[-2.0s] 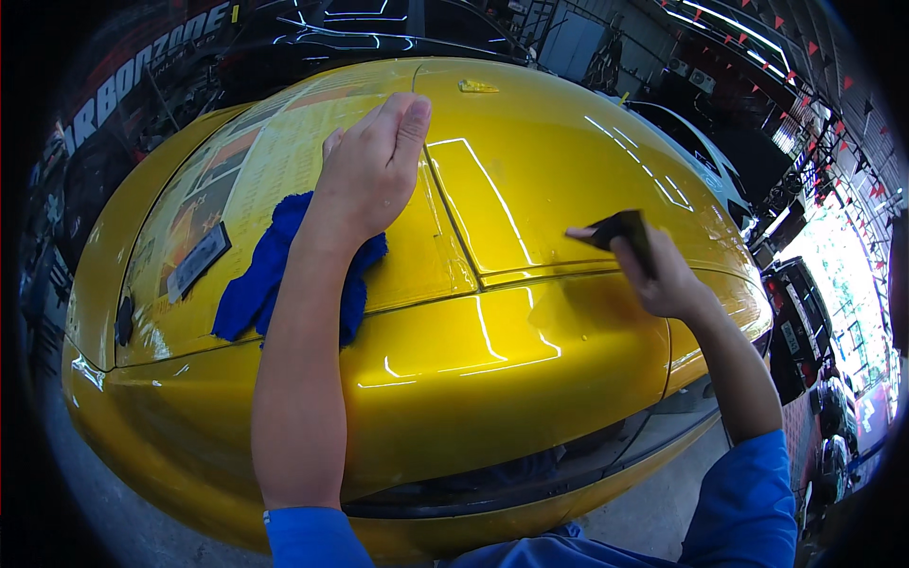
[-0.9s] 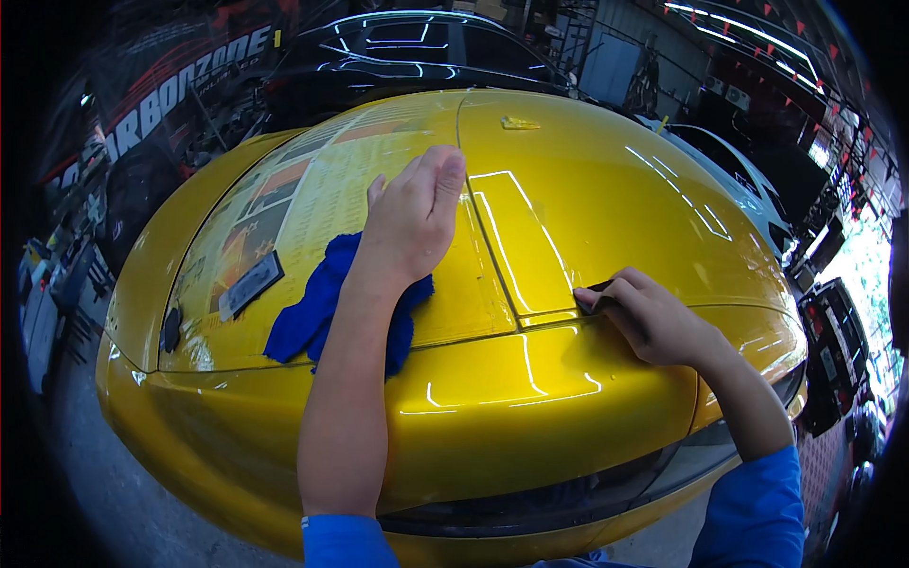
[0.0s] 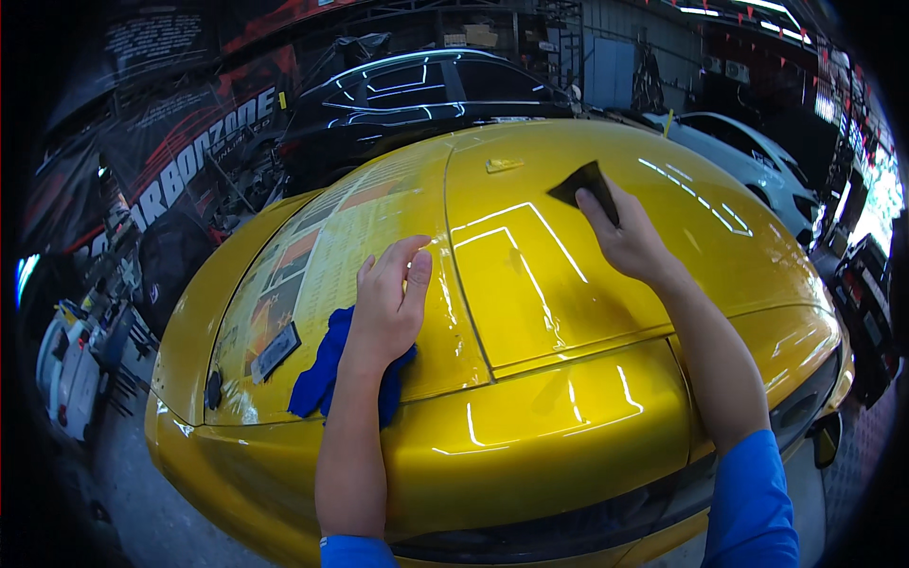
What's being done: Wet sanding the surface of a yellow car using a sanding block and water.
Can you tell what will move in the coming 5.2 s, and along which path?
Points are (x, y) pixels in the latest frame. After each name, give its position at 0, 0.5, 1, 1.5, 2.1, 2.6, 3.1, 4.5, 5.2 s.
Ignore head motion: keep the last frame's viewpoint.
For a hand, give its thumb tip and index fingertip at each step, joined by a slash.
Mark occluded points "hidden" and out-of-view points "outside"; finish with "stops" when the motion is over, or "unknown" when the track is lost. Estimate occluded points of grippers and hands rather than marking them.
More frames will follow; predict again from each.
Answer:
black sandpaper sheet: (587, 189) (774, 234) outside outside outside outside hidden outside outside
left hand: (425, 256)/(423, 244) (436, 270)/(431, 252) (491, 282)/(491, 265) outside outside outside outside outside outside
right hand: (578, 196)/(577, 185) (789, 239)/(763, 209) outside outside outside outside outside outside outside

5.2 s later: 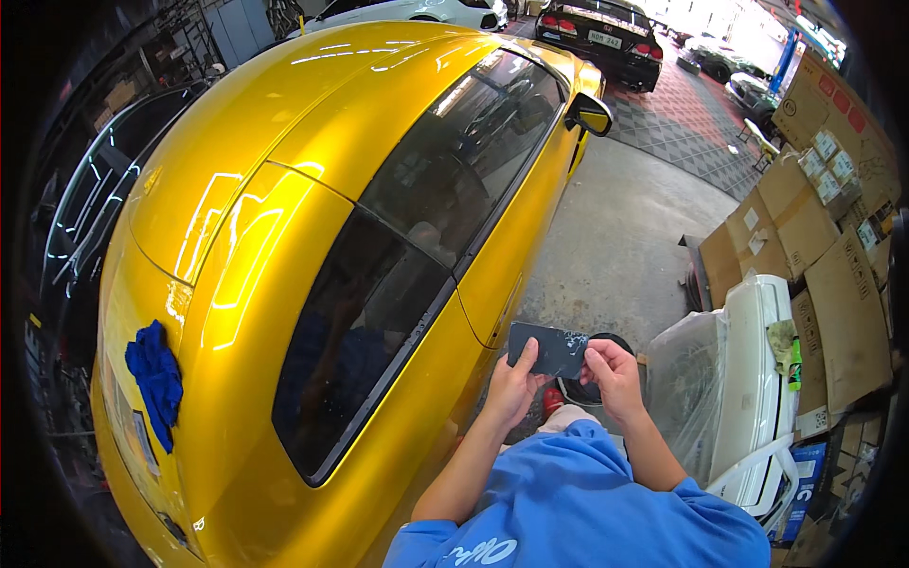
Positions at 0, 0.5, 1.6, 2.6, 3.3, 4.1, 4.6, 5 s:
black sandpaper sheet: (548, 351) (596, 311) hidden (572, 265) (576, 304) (558, 328) stops
left hand: (530, 338)/(547, 338) (600, 310)/(598, 291) (512, 300)/(500, 292) (544, 282)/(531, 277) (560, 300)/(551, 301) (537, 323)/(535, 327) (538, 307)/(534, 313) (543, 319)/(532, 316)
right hand: (588, 352)/(582, 348) (621, 309)/(616, 305) (519, 316)/(509, 284) (565, 273)/(544, 252) (567, 298)/(550, 301) (553, 312)/(550, 325) (547, 299)/(523, 314) (550, 307)/(539, 326)

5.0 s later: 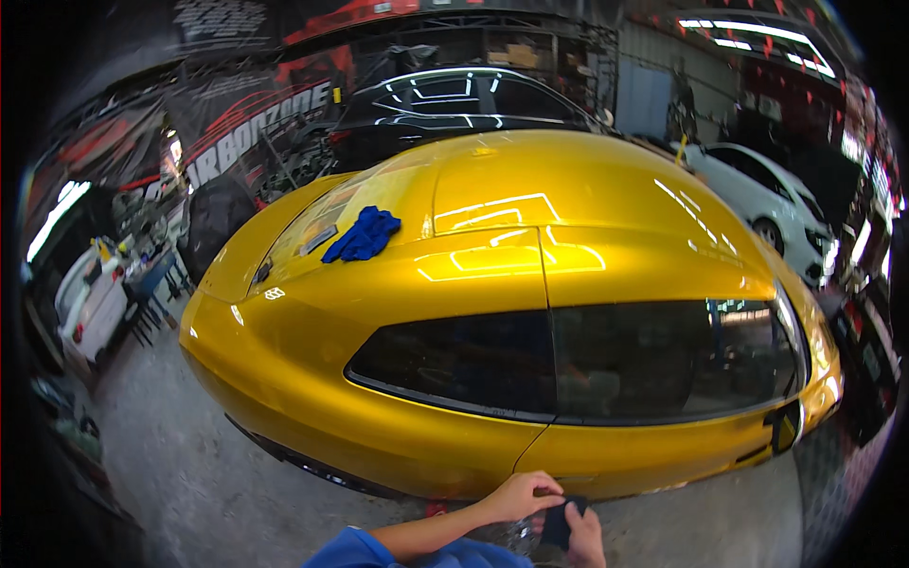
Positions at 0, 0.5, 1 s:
black sandpaper sheet: (562, 521) (599, 498) (639, 467)
left hand: (559, 501)/(559, 492) (526, 468)/(527, 466) (445, 190)/(449, 194)
right hand: (573, 502)/(553, 503) (622, 509)/(590, 516) (645, 439)/(635, 453)

